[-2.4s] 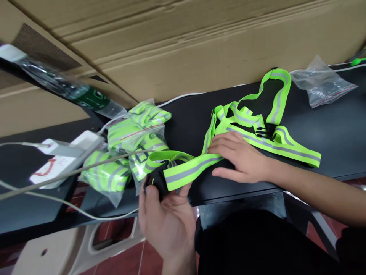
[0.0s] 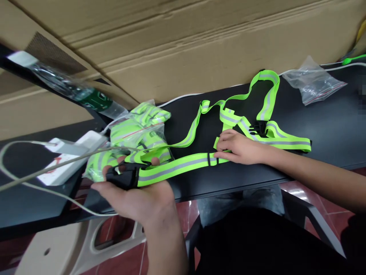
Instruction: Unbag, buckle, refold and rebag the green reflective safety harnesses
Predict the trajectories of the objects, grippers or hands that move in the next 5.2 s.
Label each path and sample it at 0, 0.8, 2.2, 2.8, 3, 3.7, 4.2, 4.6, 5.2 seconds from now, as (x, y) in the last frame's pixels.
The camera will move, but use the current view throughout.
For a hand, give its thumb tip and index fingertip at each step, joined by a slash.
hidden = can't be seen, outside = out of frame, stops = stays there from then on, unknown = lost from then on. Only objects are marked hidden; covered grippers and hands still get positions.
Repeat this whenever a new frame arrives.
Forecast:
green reflective safety harness: (234, 131) (240, 127) (237, 124) (228, 128) (228, 129) (233, 122) (228, 118) stops
left hand: (99, 181)/(131, 159) (217, 161)/(226, 154) (237, 151)/(244, 140) (228, 156)/(226, 150) (225, 155)/(223, 153) (228, 148)/(227, 141) (222, 142)/(224, 134) (223, 148)/(222, 144) (222, 145)/(227, 139)
right hand: (215, 156)/(223, 158) (242, 149)/(233, 148) (212, 147)/(203, 140) (243, 153)/(244, 150) (242, 136)/(245, 121) (240, 132)/(245, 123) (248, 134)/(243, 129) (243, 147)/(236, 140) (247, 144)/(237, 143)

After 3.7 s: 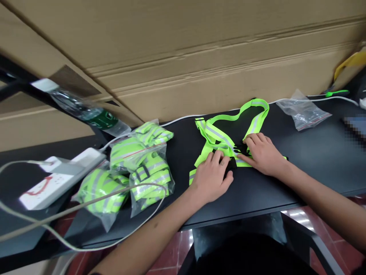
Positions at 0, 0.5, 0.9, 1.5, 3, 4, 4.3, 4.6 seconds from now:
green reflective safety harness: (233, 144) (229, 142) (229, 143) (231, 142) (234, 148) (241, 156) (242, 156) (244, 157)
left hand: (229, 170)/(228, 162) (223, 164)/(225, 156) (224, 170)/(223, 166) (224, 167)/(228, 161) (227, 176)/(225, 154) (183, 184)/(199, 174) (206, 197)/(206, 180) (218, 169)/(212, 164)
right hand: (240, 154)/(244, 144) (248, 157)/(243, 153) (243, 170)/(237, 163) (248, 168)/(238, 166) (250, 184)/(254, 150) (300, 167)/(296, 161) (308, 158)/(294, 160) (256, 136)/(260, 138)

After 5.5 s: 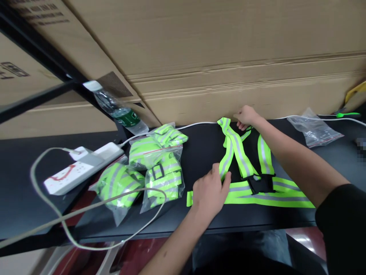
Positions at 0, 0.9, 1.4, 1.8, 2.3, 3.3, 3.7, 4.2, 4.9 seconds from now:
green reflective safety harness: (246, 168) (247, 167) (247, 166) (245, 160) (243, 163) stops
left hand: (226, 173)/(219, 170) (217, 163)/(212, 160) (239, 132)/(227, 124) (216, 122)/(215, 121) (219, 126)/(215, 123) (220, 126)/(214, 126) (229, 135)/(226, 135) (226, 132)/(214, 127) (202, 124)/(202, 127)
right hand: (231, 117)/(236, 121) (247, 123)/(244, 123) (260, 127)/(263, 126) (277, 119)/(271, 117) (275, 117)/(270, 113) (242, 127)/(244, 132) (239, 130)/(244, 133) (240, 133)/(238, 122) (234, 145)/(230, 133)

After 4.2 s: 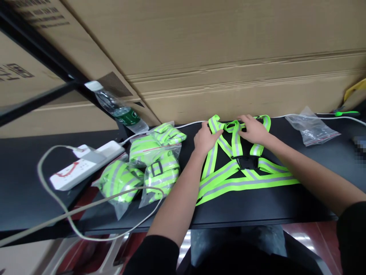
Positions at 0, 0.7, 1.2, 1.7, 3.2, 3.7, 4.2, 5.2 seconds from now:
left hand: (223, 131)/(212, 126) (200, 122)/(199, 125) (226, 130)/(223, 130) (215, 133)/(214, 131) (219, 129)/(212, 136) (215, 134)/(216, 132) (216, 131)/(218, 127) (219, 129)/(218, 123)
right hand: (238, 132)/(236, 120) (231, 144)/(227, 132) (226, 148)/(229, 134) (234, 142)/(231, 129) (225, 112)/(228, 112) (228, 112)/(226, 111) (227, 119)/(222, 117) (221, 130)/(225, 124)

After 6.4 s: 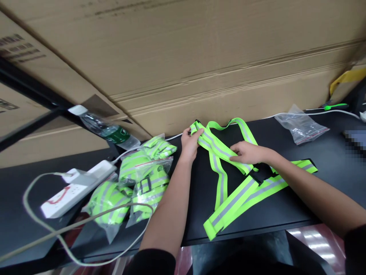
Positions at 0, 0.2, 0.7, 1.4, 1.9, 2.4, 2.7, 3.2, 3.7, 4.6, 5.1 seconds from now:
left hand: (204, 129)/(196, 127) (208, 131)/(198, 127) (209, 131)/(206, 134) (202, 136)/(197, 131) (213, 144)/(213, 135) (199, 135)/(197, 135) (209, 134)/(205, 131) (207, 131)/(207, 132) (196, 126)/(194, 139) (178, 126)/(196, 134) (184, 124)/(195, 133)
right hand: (230, 159)/(234, 159) (220, 138)/(221, 136) (213, 127)/(216, 130) (220, 121)/(222, 123) (218, 117)/(223, 118) (224, 117)/(227, 118) (224, 116)/(226, 118) (221, 115)/(224, 119) (219, 119)/(231, 127) (202, 111)/(207, 123) (202, 158)/(215, 155)

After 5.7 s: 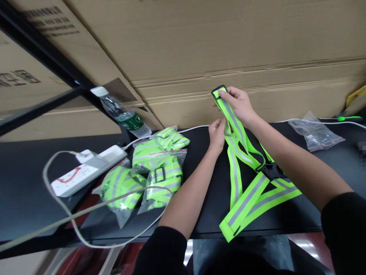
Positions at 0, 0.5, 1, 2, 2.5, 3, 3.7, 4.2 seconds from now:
green reflective safety harness: (252, 170) (251, 170) (251, 170) (249, 177) (249, 178) (251, 175) stops
left hand: (223, 113)/(226, 124) (229, 123)/(217, 123) (227, 116)/(225, 122) (229, 119)/(229, 128) (225, 112)/(226, 119) (219, 107)/(222, 114) (222, 111)/(220, 118) (212, 108)/(217, 116)
right hand: (218, 89)/(222, 97) (229, 93)/(228, 102) (215, 96)/(222, 111) (234, 103)/(226, 105) (230, 105)/(220, 107) (214, 103)/(216, 113) (220, 121)/(225, 124) (223, 121)/(225, 118)

